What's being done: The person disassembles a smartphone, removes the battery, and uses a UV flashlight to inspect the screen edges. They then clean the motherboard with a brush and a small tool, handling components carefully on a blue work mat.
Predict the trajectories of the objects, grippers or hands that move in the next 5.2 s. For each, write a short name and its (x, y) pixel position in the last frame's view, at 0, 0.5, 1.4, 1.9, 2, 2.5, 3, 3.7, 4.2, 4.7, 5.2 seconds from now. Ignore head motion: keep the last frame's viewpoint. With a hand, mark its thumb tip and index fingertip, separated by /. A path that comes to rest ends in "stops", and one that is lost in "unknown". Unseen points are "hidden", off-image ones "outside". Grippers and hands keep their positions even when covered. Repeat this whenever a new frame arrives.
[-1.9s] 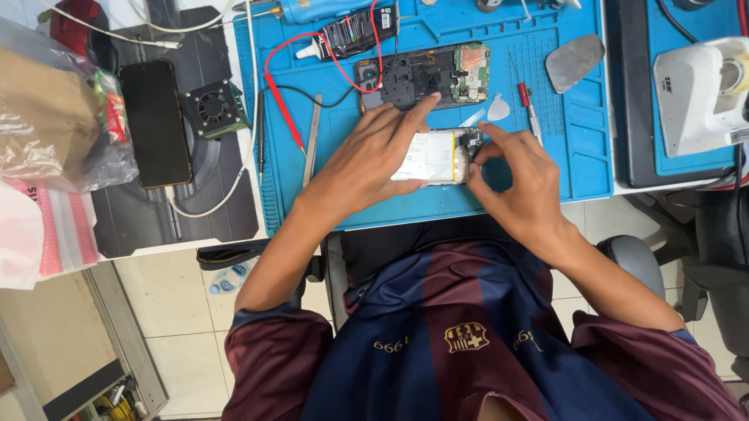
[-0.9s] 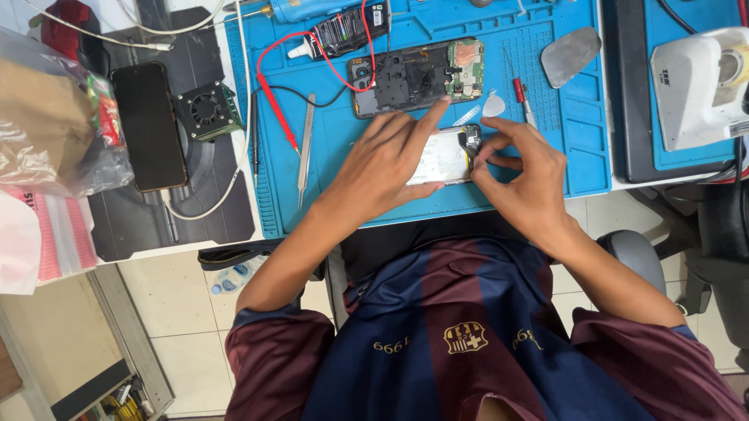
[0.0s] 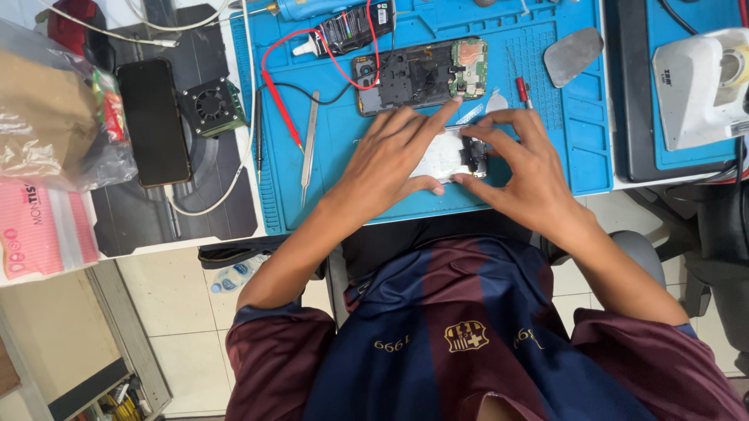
phone frame with white battery: (431, 156) (418, 163) (429, 148) (415, 112) (412, 113) (409, 116) (411, 112) (415, 110) (412, 102) (403, 81) (417, 159)
left hand: (442, 198)/(449, 98) (392, 206)/(399, 102) (399, 180)/(407, 76) (418, 132)/(353, 53) (411, 127)/(362, 62) (402, 120)/(385, 82) (409, 124)/(384, 77) (404, 116)/(403, 98) (410, 116)/(398, 84) (420, 128)/(390, 79) (371, 189)/(354, 85)
right hand: (460, 178)/(462, 132) (439, 196)/(428, 159) (446, 139)/(443, 108) (445, 120)/(452, 108) (443, 121)/(451, 112) (440, 120)/(448, 118) (442, 122)/(446, 106) (438, 108)/(442, 108) (438, 106)/(440, 91) (442, 108)/(443, 86) (457, 152)/(441, 125)

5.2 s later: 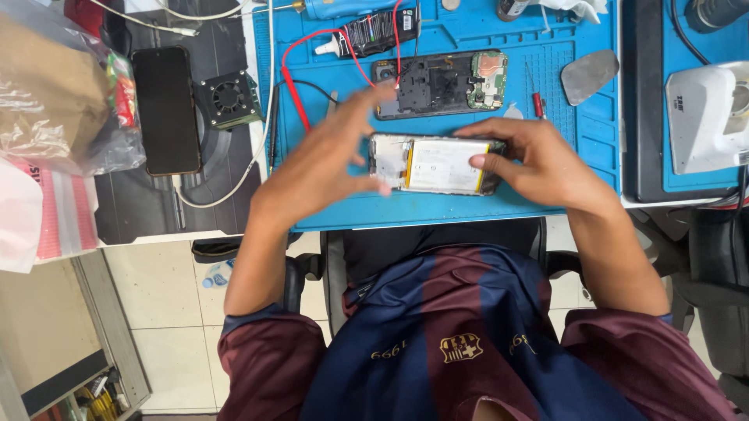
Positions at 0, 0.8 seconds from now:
left hand: (387, 192)/(382, 87) (393, 206)/(403, 135)
right hand: (473, 161)/(459, 134) (500, 123)/(504, 34)

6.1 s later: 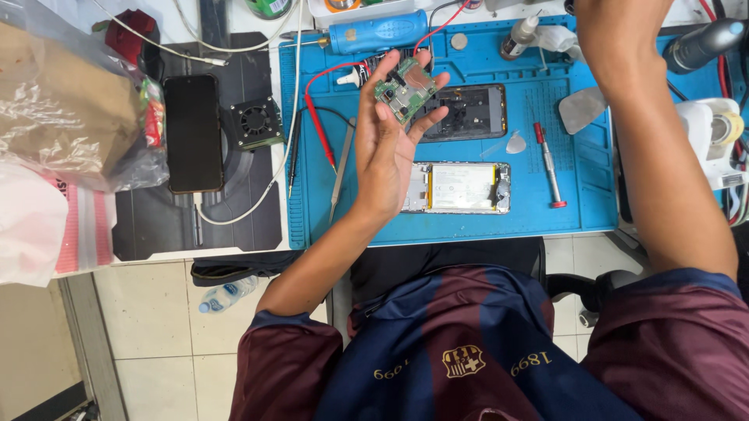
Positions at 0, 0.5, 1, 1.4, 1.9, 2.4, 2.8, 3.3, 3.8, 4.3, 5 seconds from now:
green motherboard: (407, 90) (412, 89) (424, 92) (430, 87) (422, 89) (428, 89) (428, 87) (428, 87) (436, 91) stops
black and red toothbrush: hidden hidden hidden (520, 149) (495, 137) (510, 132) (494, 139) (487, 139) (494, 152) (480, 158) (483, 168)
left hand: (383, 106)/(397, 63) (381, 105)/(401, 55) (388, 109)/(426, 57) (406, 122)/(421, 52) (405, 126)/(406, 52) (411, 124)/(410, 47) (409, 121)/(409, 49) (411, 123)/(407, 50) (419, 129)/(409, 53) (420, 128)/(407, 53) (419, 126)/(404, 47)

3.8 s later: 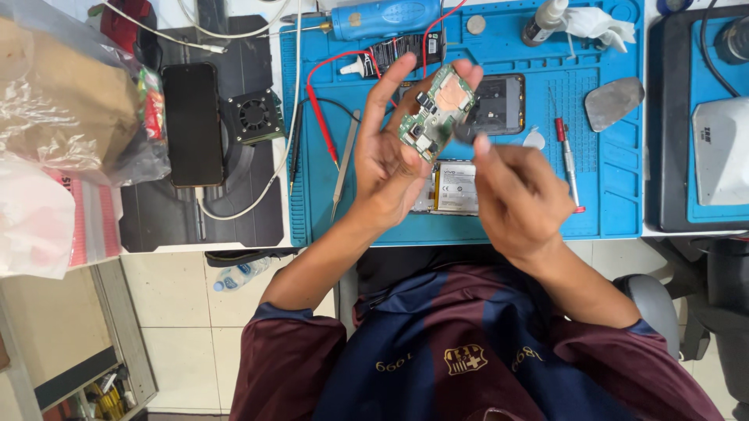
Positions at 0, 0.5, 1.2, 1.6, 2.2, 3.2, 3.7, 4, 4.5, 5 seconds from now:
black and red toothbrush: (501, 173) (485, 179) (488, 188) (503, 188) (526, 161) (522, 171) (516, 161) (525, 160) (531, 176) (525, 169)
left hand: (414, 157)/(409, 64) (415, 157)/(407, 65) (414, 155)/(404, 58) (418, 160)/(404, 62) (414, 155)/(413, 61) (420, 161)/(427, 66) (415, 158)/(427, 62) (420, 157)/(426, 61) (407, 150)/(426, 61) (423, 160)/(435, 64)
right hand: (480, 156)/(470, 137) (468, 160)/(461, 140) (467, 178)/(464, 160) (476, 168)/(477, 151) (501, 146)/(497, 127) (505, 141)/(500, 118) (503, 139)/(499, 122) (501, 142)/(494, 123) (507, 137)/(508, 131) (504, 140)/(495, 123)

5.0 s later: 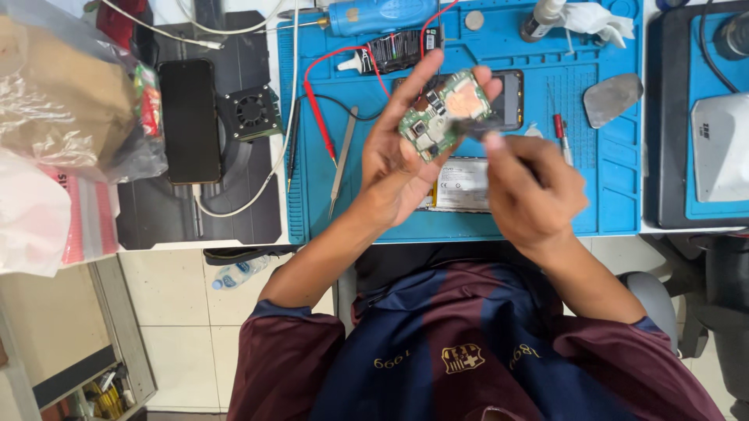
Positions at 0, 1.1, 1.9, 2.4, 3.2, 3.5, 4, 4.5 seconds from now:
green motherboard: (444, 116) (453, 126) (451, 127) (449, 125) (448, 118) (442, 109) (447, 134) (467, 160)
black and red toothbrush: (523, 167) (525, 147) (532, 146) (524, 164) (532, 169) (527, 171) (512, 153) (497, 155)
left hand: (420, 159)/(432, 61) (423, 160)/(418, 57) (416, 161)/(422, 58) (415, 158)/(418, 56) (425, 162)/(421, 54) (428, 156)/(413, 54) (456, 173)/(390, 104) (469, 193)/(440, 149)
right hand: (502, 138)/(493, 121) (510, 120)/(492, 96) (511, 119)/(499, 101) (496, 136)/(489, 117) (501, 140)/(517, 113) (478, 158)/(496, 160) (469, 164)/(469, 159) (466, 175)/(466, 178)

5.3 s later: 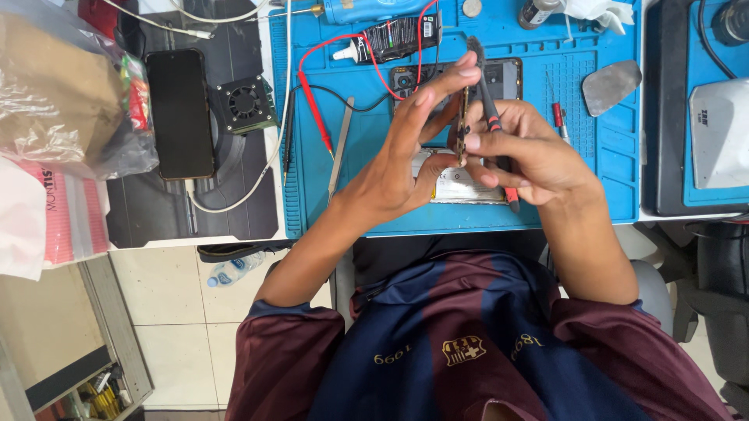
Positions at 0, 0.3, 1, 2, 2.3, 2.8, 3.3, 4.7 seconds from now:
green motherboard: (462, 123) (429, 79) (425, 88) (422, 93) (417, 87) (423, 84) (423, 82) (452, 134)
black and red toothbrush: (494, 125) (535, 74) (499, 148) (480, 180) (497, 171) (501, 171) (517, 170) (519, 122)
left hand: (462, 155)/(431, 98) (441, 118)/(386, 35) (403, 134)/(390, 24) (404, 144)/(372, 17) (405, 138)/(374, 13) (413, 132)/(378, 22) (410, 132)/(375, 30) (452, 156)/(415, 120)
right hand: (470, 138)/(470, 138) (492, 95)/(498, 93) (494, 154)/(498, 101) (461, 172)/(446, 153) (477, 172)/(455, 149) (474, 171)/(452, 138) (480, 176)/(475, 135) (462, 167)/(469, 160)

